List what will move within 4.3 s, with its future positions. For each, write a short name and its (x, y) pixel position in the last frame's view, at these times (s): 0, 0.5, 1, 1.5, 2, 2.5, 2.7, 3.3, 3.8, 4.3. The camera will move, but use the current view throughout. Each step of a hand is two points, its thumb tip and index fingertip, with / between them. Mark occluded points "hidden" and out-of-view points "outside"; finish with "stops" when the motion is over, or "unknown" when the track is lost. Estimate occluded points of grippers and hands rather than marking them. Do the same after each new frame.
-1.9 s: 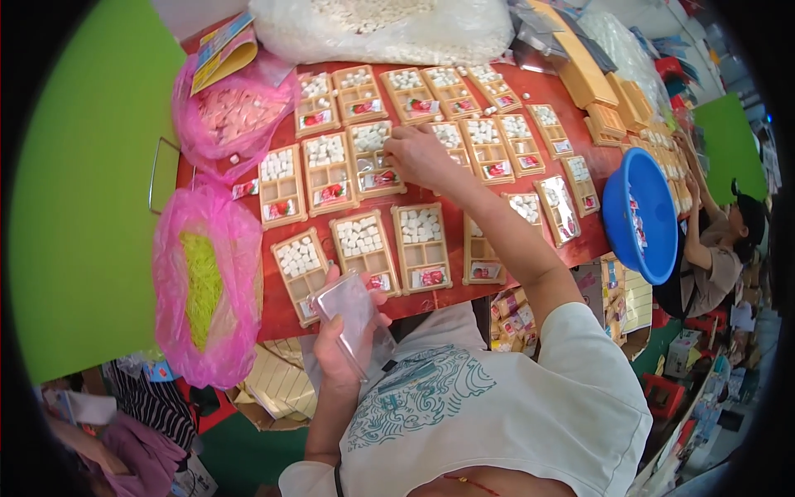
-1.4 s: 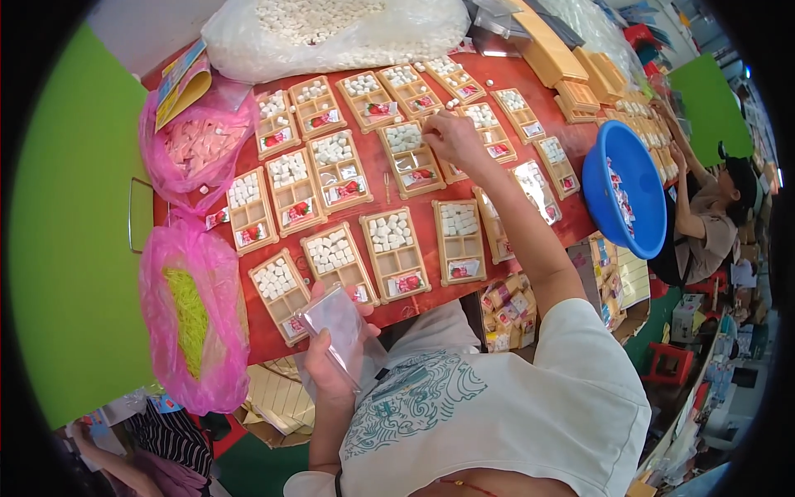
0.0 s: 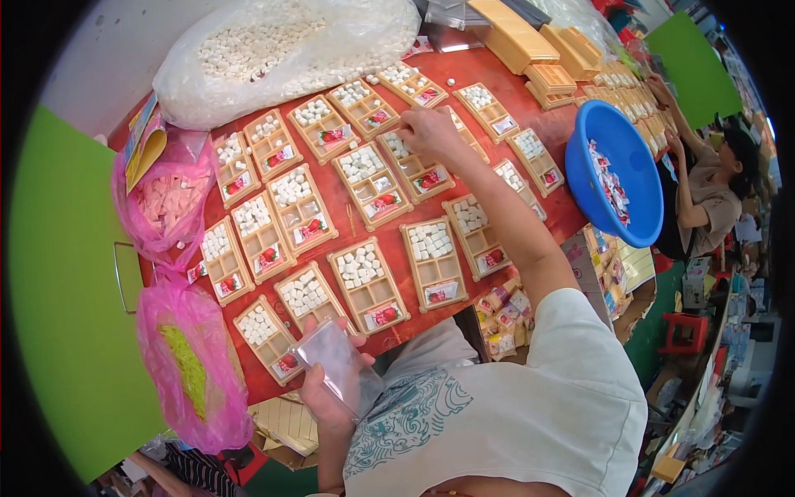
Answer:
stack of clear plastic lids: (335, 367) (337, 365) (338, 370) (344, 368) (343, 368) (345, 364) (347, 363) (348, 360) (350, 363) (352, 343)
left hand: (315, 365)/(312, 317) (313, 362)/(311, 317) (313, 366)/(309, 320) (319, 364)/(314, 317) (317, 362)/(312, 318) (319, 359)/(313, 315) (321, 358)/(315, 314) (323, 356)/(319, 313) (326, 357)/(324, 310) (336, 339)/(316, 290)
right hand: (402, 132)/(407, 132) (391, 153)/(386, 136) (458, 119)/(459, 119) (447, 129)/(450, 129) (464, 104)/(462, 102) (470, 94)/(471, 93) (471, 91)/(472, 90) (444, 110)/(446, 107) (452, 113)/(450, 106) (378, 392)/(343, 313)

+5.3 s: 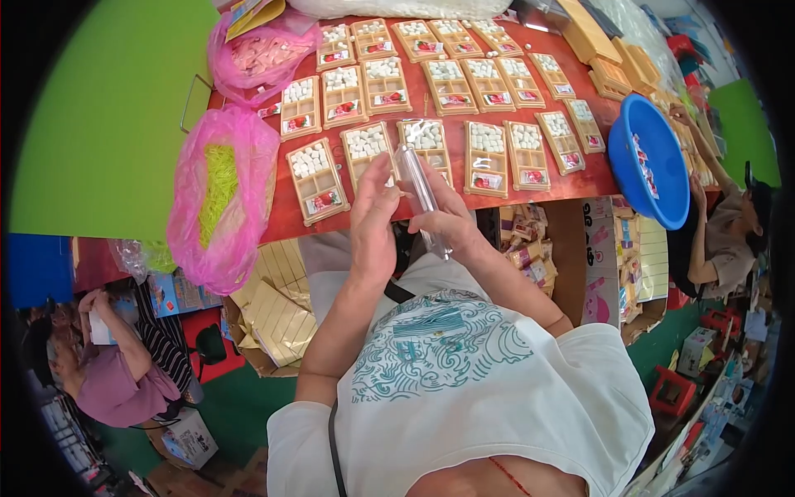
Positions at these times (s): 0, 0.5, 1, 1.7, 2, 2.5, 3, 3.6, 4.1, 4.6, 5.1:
stack of clear plastic lids: (422, 199) (424, 209) (429, 203) (426, 204) (424, 203) (432, 193) (608, 124) hidden hidden hidden hidden
clear plastic lid: hidden hidden hidden hidden hidden hidden (382, 206) (426, 166) (390, 179) (393, 186) (391, 186)
left hand: (389, 188)/(386, 156) (416, 203)/(428, 204) (422, 188)/(435, 198) (417, 189)/(432, 197) (415, 188)/(429, 199) (389, 187)/(402, 192) (343, 185)/(356, 185) (408, 164)/(418, 167) (393, 182)/(403, 184) (393, 187)/(406, 187) (386, 182)/(400, 181)
right hand: (422, 222)/(410, 157) (420, 228)/(400, 177) (438, 193)/(404, 177) (440, 182)/(401, 193) (429, 185)/(398, 176) (442, 185)/(417, 164) (594, 133)/(616, 105) (529, 145)/(529, 115) (404, 194)/(385, 167) (412, 184)/(381, 186) (408, 181)/(382, 194)

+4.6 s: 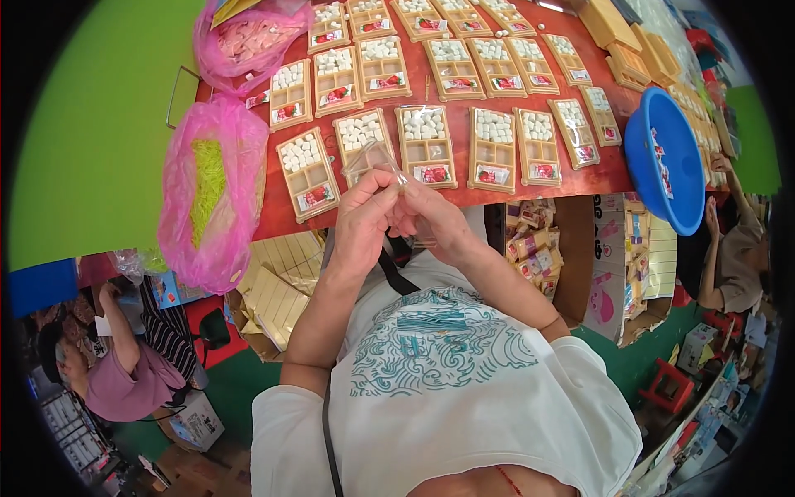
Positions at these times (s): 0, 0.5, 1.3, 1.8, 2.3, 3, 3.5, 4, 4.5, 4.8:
clear plastic lid: hidden hidden hidden hidden hidden hidden (384, 196) (362, 135) (279, 82) (265, 73)
clear plastic lid: (388, 184) (386, 184) (380, 185) (380, 186) (379, 188) (378, 190) (399, 181) (438, 133) (438, 120) (438, 131)
left hand: (387, 185)/(403, 185) (381, 180)/(396, 178) (376, 184)/(393, 181) (375, 189)/(392, 186) (374, 188)/(390, 191) (378, 193)/(392, 195) (380, 196)/(389, 201) (337, 124)/(344, 134) (269, 75)/(277, 78) (245, 62)/(259, 59)
right hand: (408, 183)/(376, 182) (404, 180)/(376, 192) (398, 187)/(372, 191) (395, 193)/(370, 194) (396, 191)/(368, 181) (386, 207)/(370, 179) (407, 196)/(390, 161) (458, 145)/(452, 112) (470, 139)/(457, 115) (470, 144)/(454, 119)

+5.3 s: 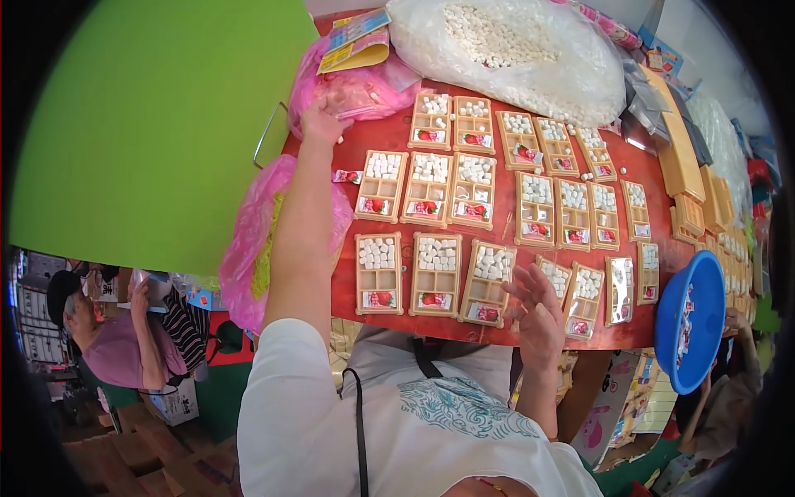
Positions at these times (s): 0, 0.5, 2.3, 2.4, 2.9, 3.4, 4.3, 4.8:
clear plastic lid: (348, 99) (370, 146) (383, 177) stops
clear plastic lid: (507, 273) (500, 289) (487, 296) (498, 286) (493, 293) (473, 278) (433, 183) (431, 185)
left hand: (324, 97)/(339, 93) (344, 140)/(348, 146) (402, 189)/(398, 166) (448, 246)/(453, 235) (485, 290)/(491, 296) (471, 281)/(478, 289) (439, 228)/(432, 186) (436, 226)/(432, 189)
right hand: (540, 302)/(532, 265) (527, 315)/(519, 272) (510, 305)/(495, 272) (508, 297)/(498, 263) (491, 298)/(481, 266) (476, 295)/(480, 254) (450, 172)/(452, 158) (450, 176)/(456, 163)

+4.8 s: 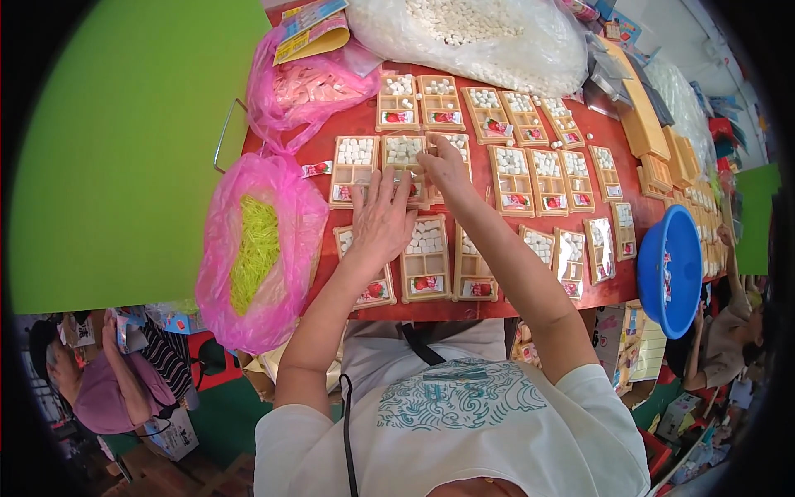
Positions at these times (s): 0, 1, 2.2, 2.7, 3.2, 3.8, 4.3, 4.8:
stack of clear plastic lids: hidden hidden hidden hidden (654, 269) (693, 268) (496, 276) (476, 295)
clear plastic lid: (404, 169) (408, 170) (399, 166) (383, 174) (382, 163) (410, 175) stops
left hand: (412, 210)/(404, 173) (415, 202)/(414, 172) (435, 175)/(417, 137) (409, 168)/(403, 134) (404, 162)/(397, 130) (449, 202)/(450, 166) (484, 268)/(496, 264) (468, 272)/(475, 277)
right hand: (421, 157)/(424, 144) (430, 200)/(431, 188) (478, 223)/(479, 204) (595, 250)/(602, 237) (638, 272)/(650, 268) (686, 270)/(707, 258) (497, 274)/(479, 233) (472, 288)/(454, 249)

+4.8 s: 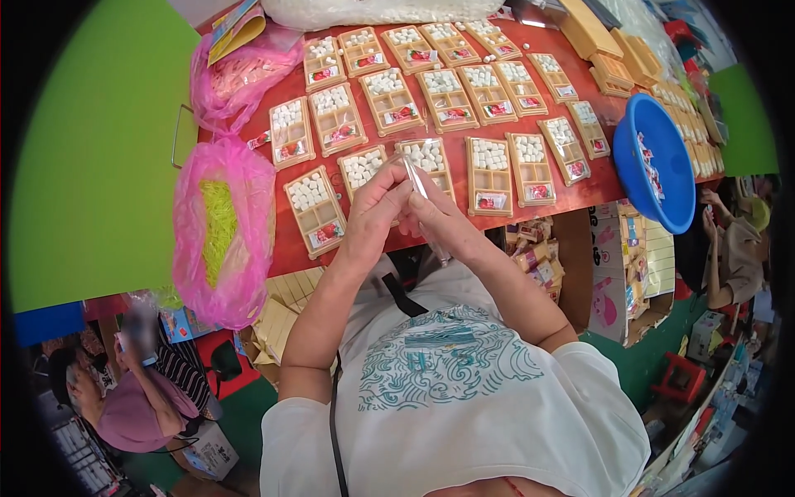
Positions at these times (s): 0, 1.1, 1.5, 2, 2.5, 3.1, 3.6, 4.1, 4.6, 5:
stack of clear plastic lids: (422, 205) (424, 213) (426, 212) (435, 209) (644, 139) hidden hidden hidden hidden hidden
clear plastic lid: hidden hidden hidden (421, 214) (430, 205) (483, 163) (467, 179) (463, 187) stops
left hand: (404, 181)/(415, 186) (403, 173)/(417, 184) (411, 179)/(419, 188) (407, 181)/(416, 186) (410, 172)/(421, 171) (479, 156)/(485, 160) (464, 160)/(469, 163) (462, 159)/(466, 162) stops
right hand: (409, 193)/(393, 169) (428, 171)/(394, 208) (422, 181)/(395, 195) (422, 196)/(397, 173) (632, 141)/(658, 129) (493, 196)/(503, 131) (466, 189)/(443, 156) (474, 179)/(443, 157) (470, 180)/(439, 160) (465, 180)/(436, 165)

